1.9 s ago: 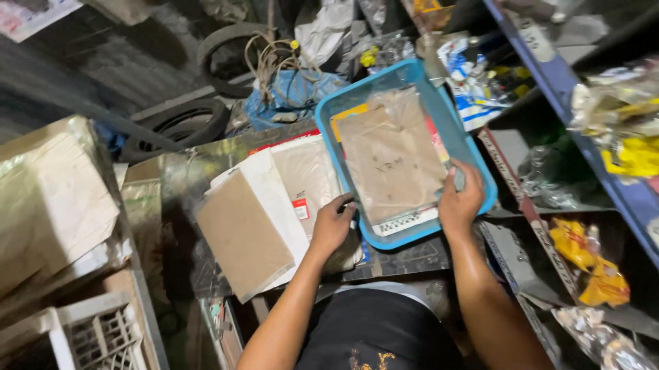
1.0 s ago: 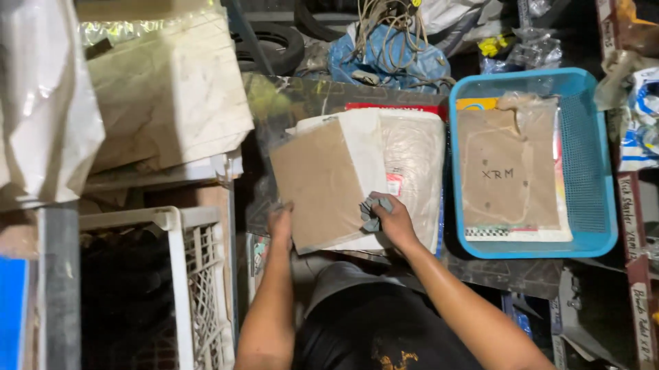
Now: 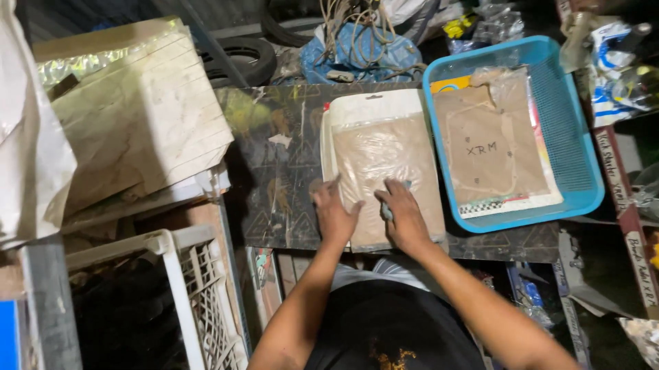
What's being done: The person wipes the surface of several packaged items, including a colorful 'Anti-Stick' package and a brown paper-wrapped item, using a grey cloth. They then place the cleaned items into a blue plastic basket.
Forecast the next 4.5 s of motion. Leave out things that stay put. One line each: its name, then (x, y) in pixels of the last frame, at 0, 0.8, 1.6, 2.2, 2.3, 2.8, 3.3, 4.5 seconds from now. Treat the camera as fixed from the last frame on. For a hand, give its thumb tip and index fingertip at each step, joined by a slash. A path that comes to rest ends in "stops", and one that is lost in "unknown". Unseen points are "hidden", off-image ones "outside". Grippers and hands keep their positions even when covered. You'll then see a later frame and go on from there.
grey cloth: (387, 210) (394, 159) (384, 136) (386, 133) (368, 147) (347, 152) (348, 166) (391, 192)
left hand: (363, 204)/(341, 176) (373, 230)/(362, 189) (379, 237)/(381, 201) (379, 238)/(381, 204) (380, 237)/(382, 204) (384, 239)/(384, 212) (382, 238)/(376, 216) (378, 237)/(379, 202)
right hand: (388, 218)/(376, 189) (395, 178)/(389, 150) (385, 148)/(374, 138) (375, 157)/(375, 134) (365, 173)/(358, 152) (344, 176)/(333, 159) (351, 190)/(340, 176) (384, 215)/(380, 195)

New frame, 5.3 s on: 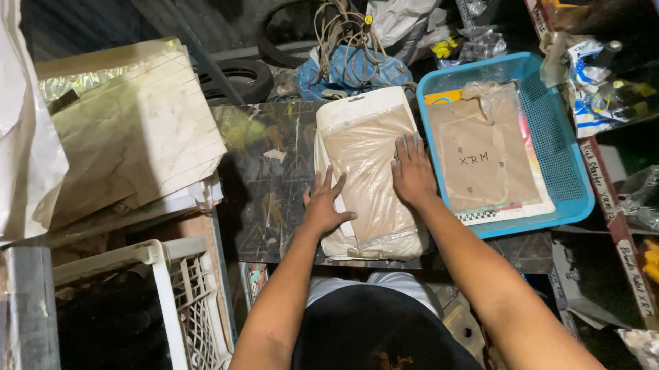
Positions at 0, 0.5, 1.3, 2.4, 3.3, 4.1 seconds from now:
grey cloth: (408, 143) (413, 179) (404, 197) (395, 203) (426, 197) (404, 160)
brown XRM pack with yellow gasket: (375, 177) (378, 175) (377, 174) (364, 175) (367, 188) (362, 182)
colorful Anti-Stick pack with white back: (371, 164) (372, 162) (373, 161) (362, 161) (358, 155) (358, 155)
left hand: (357, 217)/(344, 174) (357, 218)/(346, 175) (354, 223)/(342, 176) (337, 190)/(316, 180) (400, 241)/(397, 221) (384, 221)/(357, 173)
right hand: (391, 165)/(397, 141) (393, 195)/(408, 169) (404, 217)/(392, 203) (396, 226)/(387, 209) (428, 213)/(426, 197) (388, 183)/(399, 155)

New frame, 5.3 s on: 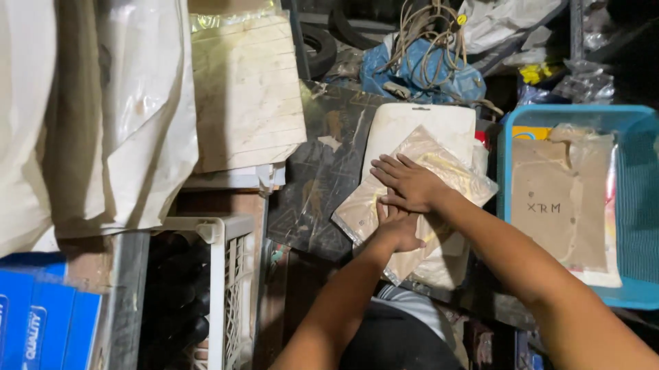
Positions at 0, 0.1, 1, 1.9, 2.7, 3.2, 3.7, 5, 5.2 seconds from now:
grey cloth: (418, 143) (414, 139) hidden hidden (441, 205) (424, 211) (427, 221) (447, 248) (469, 251)
brown XRM pack with yellow gasket: (415, 200) (413, 204) (422, 212) (411, 217) (402, 197) (405, 195) (402, 186) (389, 128) (411, 166)
left hand: (426, 245)/(416, 203) (425, 245)/(416, 197) (350, 207)/(356, 206) (334, 202)/(346, 201) (352, 188)/(348, 188) (353, 194)/(346, 195) (353, 197)/(346, 196) (326, 177)/(319, 165) (394, 209)/(403, 197)
right hand: (380, 202)/(374, 171) (396, 163)/(403, 133) (370, 256)/(359, 227) (354, 249)/(339, 228) (435, 216)/(442, 209) (421, 228)/(421, 210) (419, 234)/(416, 220) (454, 263)/(447, 249) (475, 263)/(477, 250)

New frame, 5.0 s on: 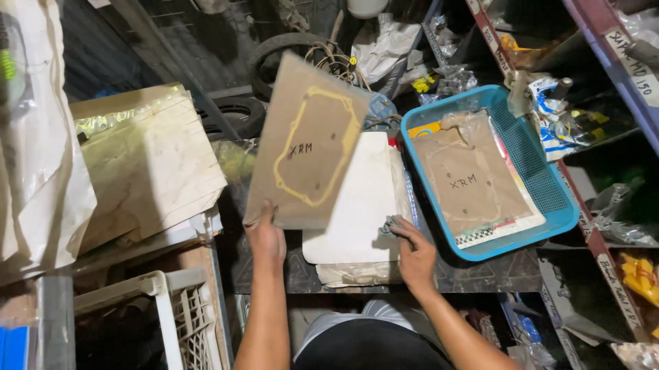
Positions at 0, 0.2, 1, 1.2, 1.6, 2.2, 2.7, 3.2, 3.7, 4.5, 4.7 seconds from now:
grey cloth: (390, 227) (405, 223) (339, 219) (365, 170) (347, 164) (301, 245) (345, 229) (372, 228) (398, 231) (476, 212) (470, 217)
brown XRM pack with yellow gasket: (308, 144) (330, 167) (345, 187) (346, 193) (346, 191) (356, 186) (347, 189) (350, 196) (354, 202) (457, 161) (467, 193)
left hand: (266, 200)/(259, 192) (329, 207)/(331, 194) (343, 260)/(348, 245) (342, 262)/(348, 247) (342, 263)/(349, 252) (343, 265)/(346, 262) (320, 242)/(333, 233) (322, 223)/(319, 214) (321, 209)/(315, 211) (498, 219)/(490, 193) (461, 224)/(452, 204)
right hand: (401, 239)/(389, 228) (414, 231)/(410, 219) (345, 238)/(328, 227) (356, 195)/(359, 177) (335, 178)/(338, 160) (311, 255)/(304, 250) (344, 252)/(345, 243) (374, 242)/(370, 227) (389, 240)/(395, 220) (477, 228)/(471, 234) (507, 243)/(499, 245)

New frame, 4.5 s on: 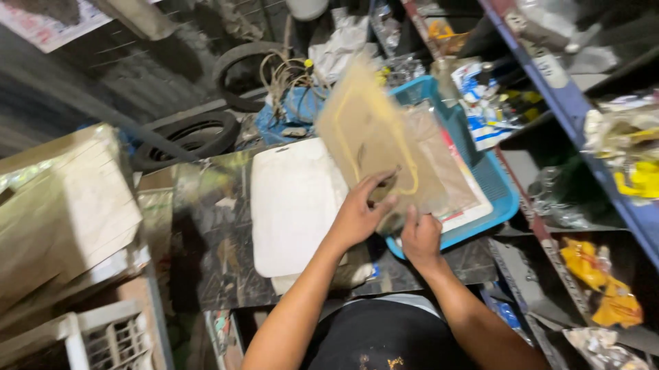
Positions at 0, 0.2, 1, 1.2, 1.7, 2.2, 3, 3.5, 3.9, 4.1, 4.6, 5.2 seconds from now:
grey cloth: (379, 195) (380, 200) (383, 215) (346, 224) (340, 220) (347, 202) (323, 193) (324, 177) (325, 171) (327, 183) (331, 188) (339, 180)
brown XRM pack with yellow gasket: (376, 144) (402, 172) (411, 159) (406, 147) stops
colorful Anti-Stick pack with white back: (297, 208) (297, 208) (297, 208) (297, 208) (295, 194) (237, 125) (290, 199) (292, 200) (289, 201) (294, 203) stops
left hand: (398, 200)/(393, 175) (387, 206)/(380, 188) (388, 201)/(392, 185) (335, 195)/(336, 179) (270, 214)/(252, 214) (226, 196)/(224, 182) (318, 245)/(330, 226) (310, 248)/(313, 226) (310, 245)/(312, 225) (326, 239)/(324, 214) (334, 238)/(330, 213) (328, 233)/(329, 214)
right hand: (408, 207)/(405, 213) (444, 217)/(439, 220) (391, 226)/(383, 220) (356, 236)/(352, 224) (341, 229)/(336, 216) (348, 198)/(345, 193) (320, 195)/(318, 191) (323, 199)/(320, 174) (329, 179)/(319, 167) (335, 196)/(326, 193) (341, 197)/(336, 184) (345, 195)/(344, 176)

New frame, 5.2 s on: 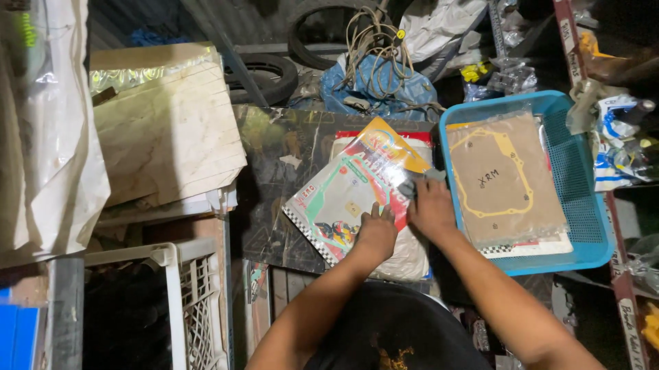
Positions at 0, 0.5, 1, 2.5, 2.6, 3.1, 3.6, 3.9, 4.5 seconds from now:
grey cloth: (410, 186) (398, 186) (396, 149) (406, 143) (394, 152) (394, 141) (357, 149) (385, 126) (352, 171)
right hand: (412, 203)/(416, 183) (397, 211)/(385, 191) (393, 166)/(395, 143) (386, 182)/(394, 152) (381, 188)/(384, 162) (388, 159)/(398, 130) (356, 175)/(348, 153) (359, 170)/(358, 140) (352, 193)/(351, 185)

